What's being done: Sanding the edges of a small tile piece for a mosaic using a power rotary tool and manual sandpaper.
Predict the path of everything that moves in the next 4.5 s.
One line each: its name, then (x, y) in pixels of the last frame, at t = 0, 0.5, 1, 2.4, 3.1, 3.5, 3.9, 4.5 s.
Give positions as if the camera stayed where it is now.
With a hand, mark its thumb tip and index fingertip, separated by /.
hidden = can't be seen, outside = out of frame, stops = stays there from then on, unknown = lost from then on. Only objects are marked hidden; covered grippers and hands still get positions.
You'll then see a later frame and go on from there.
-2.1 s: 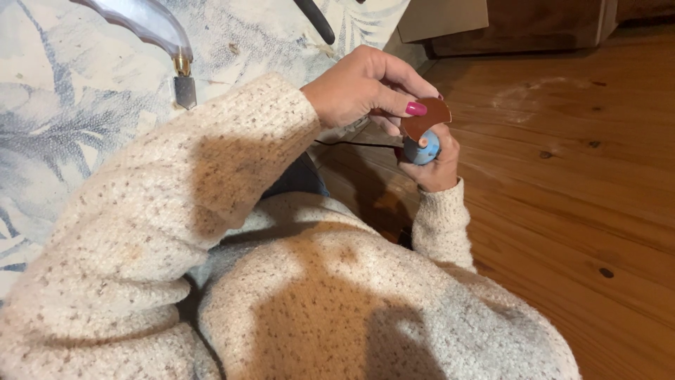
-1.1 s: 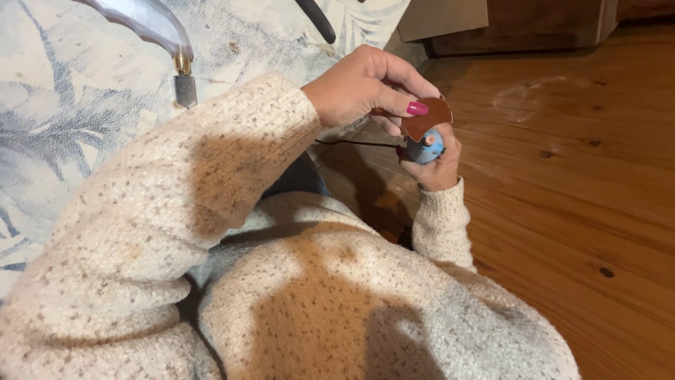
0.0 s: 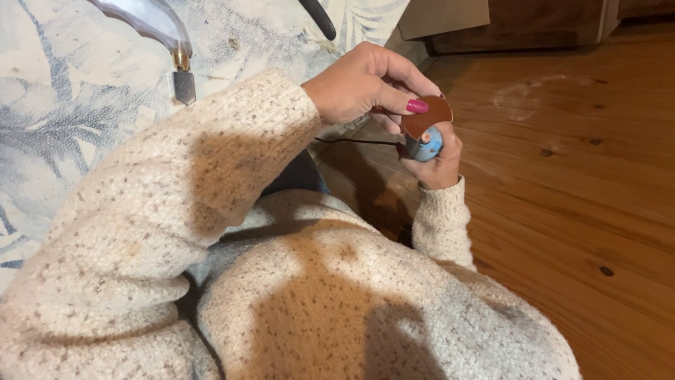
right hand: (402, 153)/(421, 126) (402, 153)/(421, 124) (402, 153)/(420, 127) (403, 150)/(424, 124) (402, 144)/(430, 112) (404, 145)/(434, 109) (405, 145)/(432, 111) (409, 145)/(437, 118)

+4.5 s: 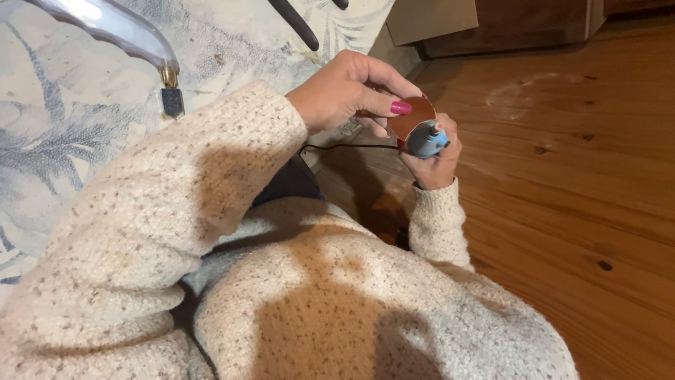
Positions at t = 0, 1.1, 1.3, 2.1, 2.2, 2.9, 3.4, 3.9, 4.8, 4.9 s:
blue corded rotary tool: (427, 140) (427, 141) (426, 141) (426, 141) (428, 142) (429, 141) (423, 147) (431, 142) (415, 148) (415, 148)
right hand: (402, 147)/(428, 120) (402, 147)/(428, 120) (402, 148)/(425, 113) (401, 148)/(426, 117) (403, 147)/(429, 118) (402, 146)/(430, 117) (398, 155)/(418, 126) (400, 150)/(423, 126) (392, 157)/(411, 124) (392, 160)/(410, 122)

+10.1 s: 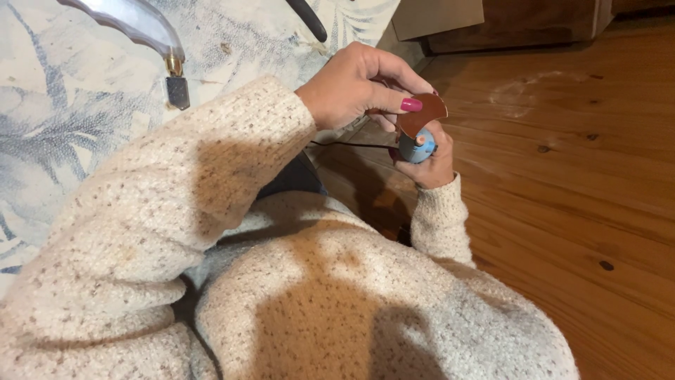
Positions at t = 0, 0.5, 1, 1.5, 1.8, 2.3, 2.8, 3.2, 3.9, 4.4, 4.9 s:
blue corded rotary tool: (417, 147) (417, 146) (415, 146) (419, 147) (415, 147) (431, 141) (419, 142) (412, 144) (412, 142) (411, 143) (422, 140)
left hand: (410, 105)/(426, 95) (409, 105)/(425, 96) (410, 105)/(425, 96) (409, 104)/(426, 95) (409, 105)/(424, 97) (402, 94)/(417, 79) (412, 100)/(424, 87) (407, 102)/(421, 90) stops
right hand: (396, 160)/(411, 123) (396, 159)/(412, 124) (396, 159)/(411, 124) (396, 161)/(412, 126) (395, 161)/(408, 124) (402, 148)/(428, 121) (400, 150)/(417, 120) (396, 156)/(410, 120) (392, 153)/(408, 121) (393, 154)/(408, 116) (395, 148)/(419, 112)

